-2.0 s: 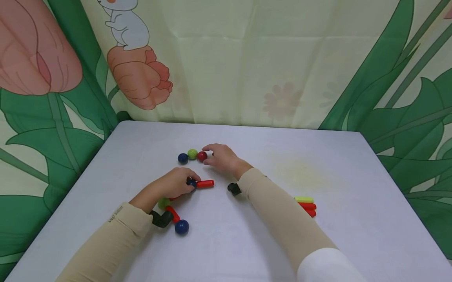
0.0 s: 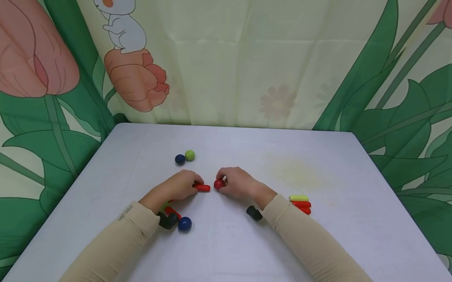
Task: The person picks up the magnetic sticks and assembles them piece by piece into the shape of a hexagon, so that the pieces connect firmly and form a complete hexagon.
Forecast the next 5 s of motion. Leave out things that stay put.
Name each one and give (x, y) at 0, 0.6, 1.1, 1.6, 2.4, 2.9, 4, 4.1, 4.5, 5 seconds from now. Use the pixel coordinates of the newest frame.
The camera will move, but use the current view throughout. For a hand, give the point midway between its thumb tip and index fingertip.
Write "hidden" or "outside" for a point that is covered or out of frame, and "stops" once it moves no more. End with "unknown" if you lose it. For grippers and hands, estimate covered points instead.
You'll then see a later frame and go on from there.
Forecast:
chain of magnetic sticks and balls: (170, 211) (170, 211) (169, 212) (166, 215) (158, 210) (160, 208) (158, 211) stops
red magnetic ball: (219, 184) (215, 185) (213, 186) (208, 186) (200, 185) stops
green magnetic ball: (190, 156) (190, 156) (190, 156) (190, 156) (190, 156) (191, 158) (188, 165) (189, 166) (192, 168) (192, 169)
left hand: (202, 189) (201, 187) (200, 189) (194, 190) (184, 193) (187, 186) (185, 163) (186, 164) (191, 168) (192, 167)
right hand: (220, 186) (217, 186) (214, 182) (205, 162) (190, 157) (191, 156) (244, 152) (254, 153) (277, 160) (295, 183)

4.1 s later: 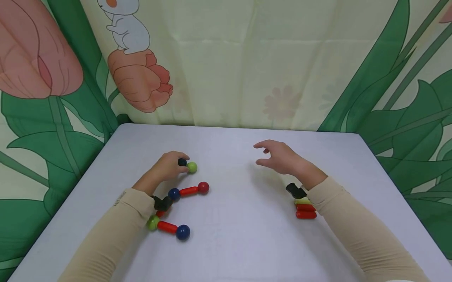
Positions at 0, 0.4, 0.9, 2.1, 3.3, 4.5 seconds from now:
yellow-green magnetic stick: (302, 201) (302, 201) (302, 201) (291, 194) (233, 185) (215, 187)
left hand: (190, 166) (195, 170) (195, 169) (199, 190) stops
right hand: (258, 155) (282, 163) (300, 186) (294, 194) (237, 186) (218, 187)

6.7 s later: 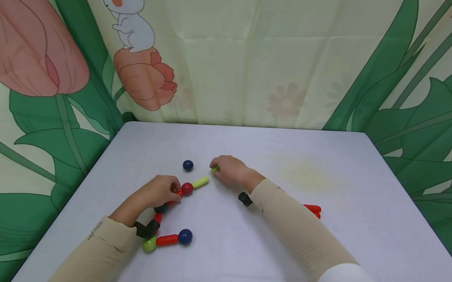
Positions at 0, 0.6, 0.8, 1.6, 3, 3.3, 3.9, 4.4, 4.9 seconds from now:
chain of magnetic sticks and balls: (157, 219) (156, 228) (156, 228) (156, 229) (162, 210) stops
green magnetic ball: (215, 168) (223, 177) (221, 177) (215, 183) stops
red magnetic stick: (312, 208) (312, 208) (312, 208) (312, 208) (312, 208) (312, 208) (308, 207) (297, 195) (267, 185)
left hand: (182, 197) (201, 186) stops
right hand: (215, 171) (223, 175) (222, 177) (216, 183) (261, 179) (292, 189) (313, 205) (302, 197) (271, 186)

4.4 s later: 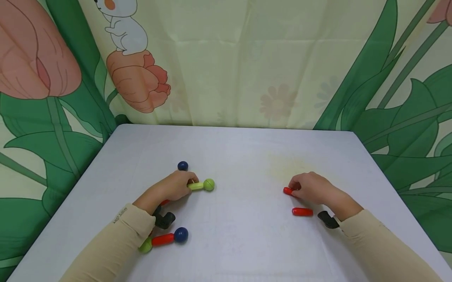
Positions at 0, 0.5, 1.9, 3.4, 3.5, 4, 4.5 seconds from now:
chain of magnetic sticks and balls: (157, 212) (157, 212) (157, 212) (145, 234) (145, 234) (143, 236) (142, 237)
green magnetic ball: (209, 185) (209, 185) (209, 185) (197, 182) (196, 183) (193, 187) (192, 187)
yellow-green magnetic stick: (196, 186) (196, 187) (196, 187) (185, 185) (184, 186) (180, 189) (178, 189)
red magnetic stick: (290, 191) (260, 183) (221, 185) (211, 178) (210, 180) (207, 186) (205, 186)
left hand: (196, 188) (195, 188) (195, 188) (184, 189) (183, 189) (180, 191) (179, 192)
right hand: (294, 195) (265, 185) (224, 185) (222, 175) (220, 173) (202, 166) (185, 167)

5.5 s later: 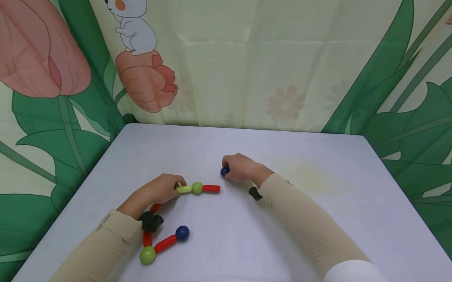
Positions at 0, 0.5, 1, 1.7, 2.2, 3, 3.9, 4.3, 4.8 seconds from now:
chain of magnetic sticks and balls: (148, 238) (148, 237) (149, 236) (150, 235) (152, 234) (153, 237) (157, 244) stops
blue magnetic ball: (225, 172) (239, 185) (236, 188) (231, 189) (232, 185) (232, 184) (232, 183) (230, 186) (231, 181)
red magnetic stick: (211, 189) (212, 188) (215, 188) (217, 188) (218, 185) (218, 184) (218, 182) stops
red magnetic stick: (317, 217) (317, 217) (317, 217) (317, 217) (313, 217) (307, 217) (263, 193) (248, 190) (244, 188)
left hand: (184, 192) (185, 193) (188, 192) (190, 192) (190, 190) (211, 184) (217, 182) stops
right hand: (227, 173) (241, 187) (237, 190) (233, 188) (265, 187) (306, 217) (265, 197) (250, 194) (246, 191)

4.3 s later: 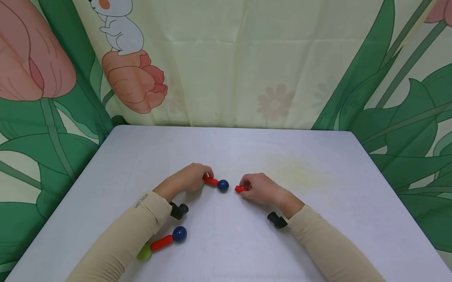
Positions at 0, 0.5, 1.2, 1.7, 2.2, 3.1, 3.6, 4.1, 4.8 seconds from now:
chain of magnetic sticks and balls: (150, 248) (150, 247) (149, 248) (145, 238) (144, 235) (168, 229) (184, 227) (185, 228) (187, 232)
red magnetic ball: hidden hidden hidden hidden (168, 190) (168, 191) (169, 193) (166, 193) (163, 198)
green magnetic ball: hidden hidden hidden (196, 180) (196, 180) (196, 179) (194, 178) (191, 177) (186, 178)
blue magnetic ball: (223, 186) (224, 181) (224, 180) (224, 182) (224, 182) (223, 183) (221, 182) (217, 183) (213, 183)
red magnetic stick: (210, 181) (210, 180) (211, 180) (210, 181) (210, 181) (209, 181) (207, 180) (203, 180) (199, 180)
red magnetic stick: (241, 189) (237, 186) (233, 183) (232, 184) (233, 184) (231, 187) (230, 190) (225, 194) (220, 196)
left hand: (209, 180) (208, 181) (209, 180) (195, 197) (180, 232) (210, 222) (225, 214) (217, 220) (219, 220)
right hand: (243, 192) (239, 190) (235, 184) (234, 185) (234, 186) (233, 187) (230, 188) (224, 190) (219, 191)

